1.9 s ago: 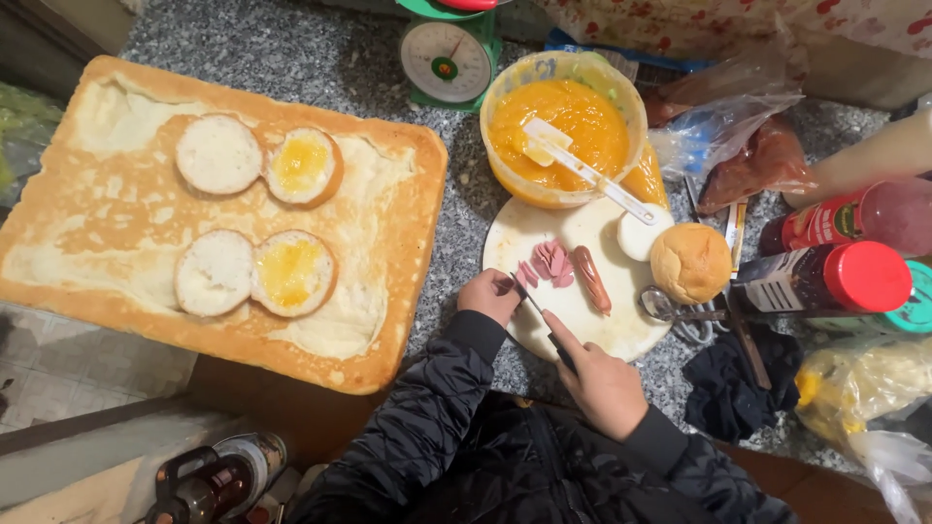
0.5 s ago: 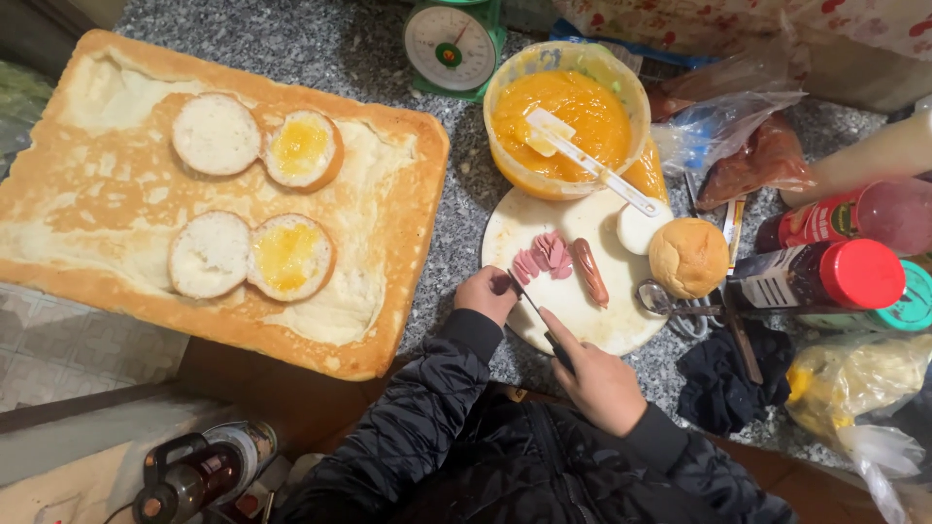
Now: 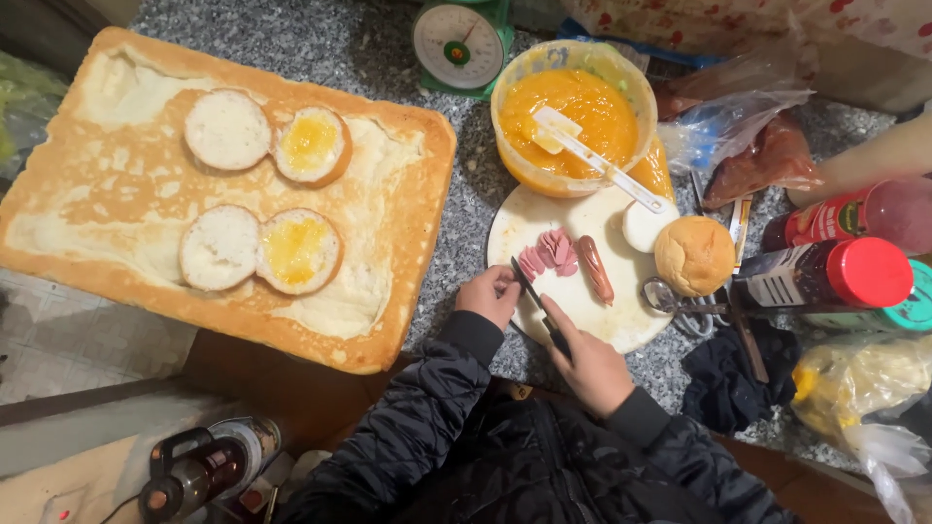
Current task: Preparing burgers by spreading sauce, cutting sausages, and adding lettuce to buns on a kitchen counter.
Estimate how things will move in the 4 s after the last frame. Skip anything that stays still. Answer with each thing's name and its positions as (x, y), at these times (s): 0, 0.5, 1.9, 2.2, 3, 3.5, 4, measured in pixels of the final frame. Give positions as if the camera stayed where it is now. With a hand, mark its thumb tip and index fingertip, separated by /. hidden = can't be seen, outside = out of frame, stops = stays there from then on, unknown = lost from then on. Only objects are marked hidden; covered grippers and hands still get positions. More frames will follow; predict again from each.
black-handled kitchen knife: (540, 307) (528, 303) (538, 319) (544, 322) (605, 321) (571, 302) (507, 288)
pile of pink sausage slices: (549, 255) (549, 255) (549, 255) (549, 255) (552, 254) (548, 272) (491, 244)
left hand: (512, 286)/(511, 279) (513, 296)/(508, 285) (502, 296)/(501, 289) (501, 295)/(501, 290) (542, 280)/(537, 229) (541, 286)/(545, 251) (489, 268)/(481, 218)
right hand: (550, 349)/(544, 296) (539, 343)/(529, 293) (553, 359)/(542, 306) (555, 363)/(546, 309) (598, 360)/(615, 307) (555, 327)/(577, 275) (497, 320)/(510, 262)

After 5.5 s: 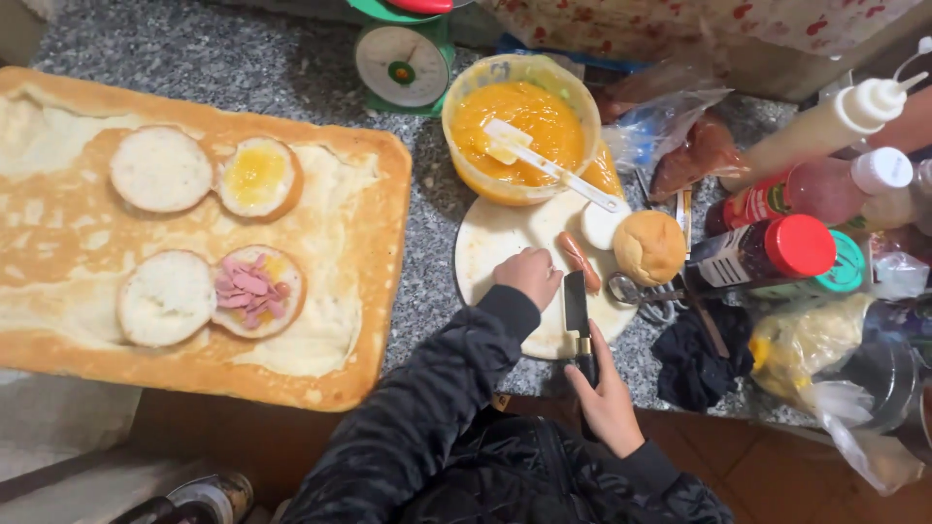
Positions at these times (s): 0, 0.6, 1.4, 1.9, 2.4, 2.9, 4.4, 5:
black-handled kitchen knife: (580, 335) (495, 319) (637, 344) (565, 321) (548, 310) (550, 306) (525, 298) (527, 312)
reddish-brown sausage: (580, 262) (580, 262) (596, 266) (529, 300) (524, 303) (526, 310) (513, 317) (510, 318)
left hand: (558, 270)/(546, 276) (308, 261)/(317, 265) (599, 250)/(569, 232) (529, 286)/(513, 281) (516, 292)/(509, 278) (522, 288)/(517, 280) (511, 298)/(503, 287) (502, 300)/(495, 288)
right hand: (570, 366)/(591, 319) (492, 357)/(499, 295) (618, 367)/(651, 329) (566, 366)/(570, 312) (562, 354)/(548, 301) (562, 342)/(550, 296) (541, 333)/(522, 287) (542, 346)/(525, 297)

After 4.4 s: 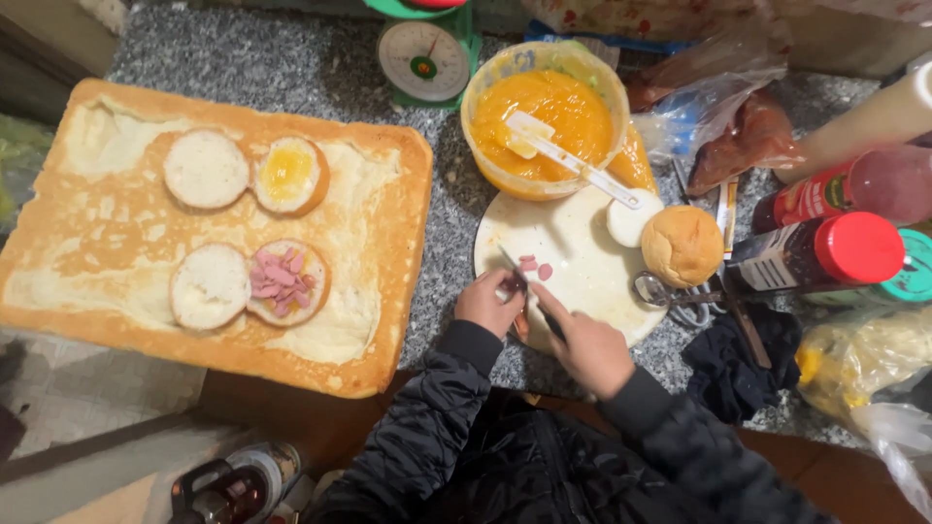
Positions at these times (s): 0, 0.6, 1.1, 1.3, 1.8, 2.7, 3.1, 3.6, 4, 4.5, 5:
black-handled kitchen knife: (534, 297) (536, 311) (537, 326) (517, 299) (532, 324) (552, 309) (545, 302) (536, 291) (534, 302) (531, 298) (543, 312)
left hand: (523, 296)/(516, 284) (515, 297)/(509, 284) (508, 305)/(500, 290) (508, 305)/(501, 290) (504, 304)/(497, 290) (530, 296)/(523, 279) (528, 297)/(521, 280) (516, 298)/(515, 283) (522, 300)/(516, 286) (517, 301)/(511, 287) (508, 303)/(509, 291)
right hand: (550, 334)/(532, 286) (550, 346)/(534, 296) (560, 367)/(539, 315) (533, 337)/(514, 286) (554, 365)/(534, 313) (568, 357)/(555, 302) (560, 343)/(545, 293) (549, 328)/(536, 276) (553, 349)/(539, 294) (543, 335)/(531, 288) (556, 353)/(545, 299)

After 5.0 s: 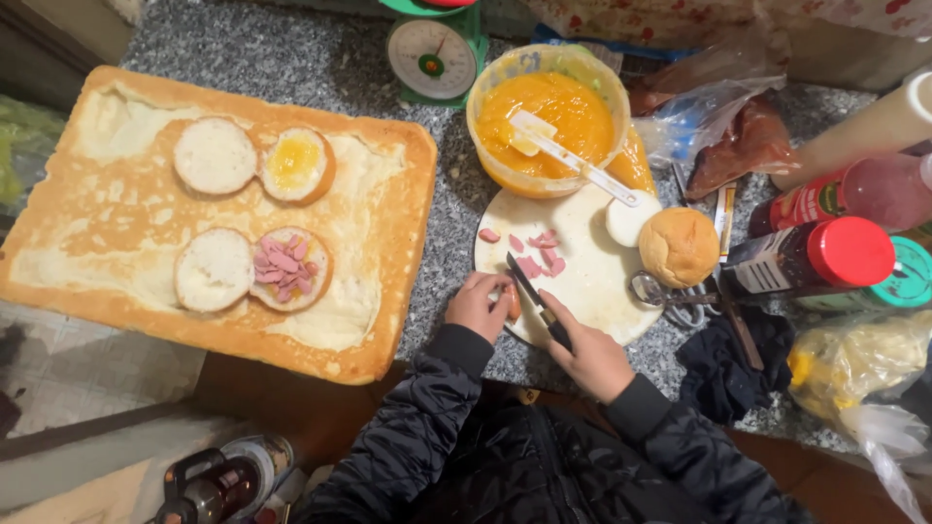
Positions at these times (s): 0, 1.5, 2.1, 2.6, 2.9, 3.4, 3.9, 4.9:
black-handled kitchen knife: (540, 304) (547, 305) (536, 290) (527, 286) (521, 287) (540, 316) (520, 291) (510, 297)
left hand: (507, 296)/(508, 285) (524, 304)/(508, 280) (525, 290)/(519, 277) (522, 292)/(513, 281) (515, 292)/(506, 278) (512, 300)/(507, 287) (511, 298)/(509, 288) (503, 303)/(497, 293)
right hand: (552, 344)/(543, 292) (552, 345)/(550, 292) (551, 330)/(538, 279) (545, 327)/(529, 278) (546, 331)/(526, 280) (560, 361)/(543, 310) (537, 333)/(523, 282) (527, 338)/(514, 291)

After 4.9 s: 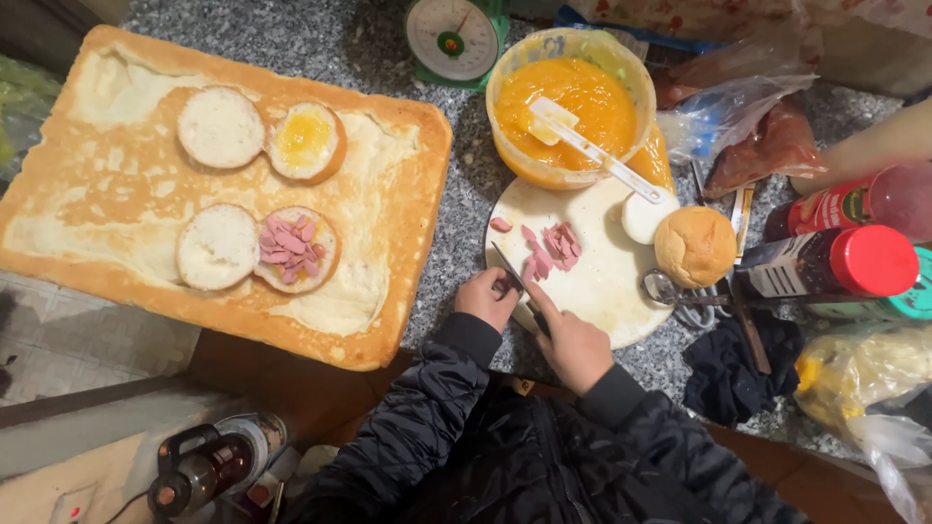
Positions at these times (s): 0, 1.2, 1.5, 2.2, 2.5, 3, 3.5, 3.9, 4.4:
black-handled kitchen knife: (524, 290) (553, 306) (547, 288) (535, 284) (553, 316) (541, 318) (528, 307) (550, 327) (539, 309)
right hand: (539, 331)/(529, 283) (573, 351)/(559, 300) (564, 334)/(552, 283) (548, 324)/(538, 277) (565, 361)/(559, 306) (565, 363)/(547, 311) (549, 347)/(535, 302) (565, 369)/(556, 316) (546, 352)/(543, 300)

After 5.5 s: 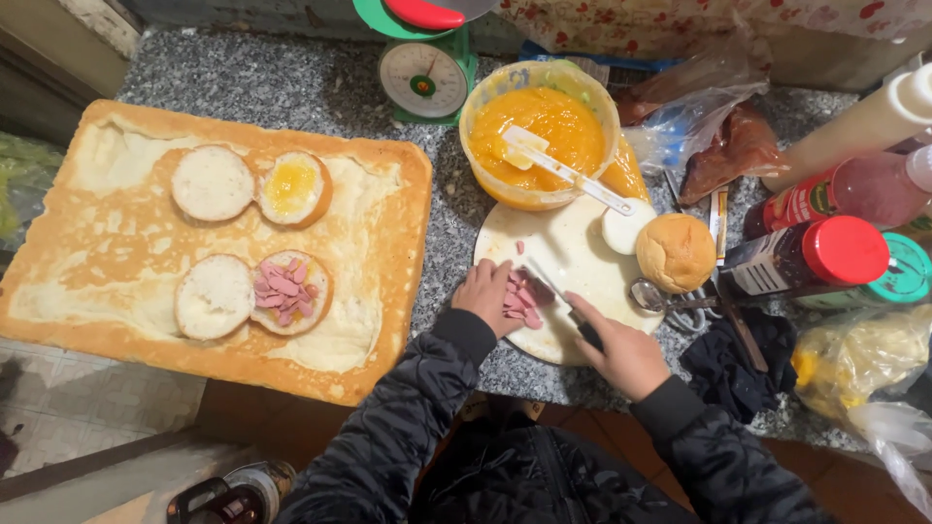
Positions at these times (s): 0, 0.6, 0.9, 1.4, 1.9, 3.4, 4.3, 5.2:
black-handled kitchen knife: (564, 301) (576, 334) (569, 322) (572, 286) (544, 327) (350, 211) (554, 305) (510, 325)
pile of pink sausage slices: (520, 298) (528, 294) (534, 289) (535, 287) (526, 292) (260, 188) (280, 185) (280, 185)
left hand: (521, 326)/(509, 266) (513, 333)/(516, 268) (535, 320)/(517, 259) (533, 320)/(513, 267) (520, 309)/(513, 274) (271, 213)/(272, 196) (519, 304)/(510, 278) (477, 288)/(480, 269)
right hand: (579, 344)/(571, 296) (566, 365)/(583, 322) (555, 351)/(572, 305) (576, 326)/(577, 279) (532, 361)/(546, 311) (355, 249)/(350, 191) (561, 342)/(554, 292) (503, 359)/(513, 310)

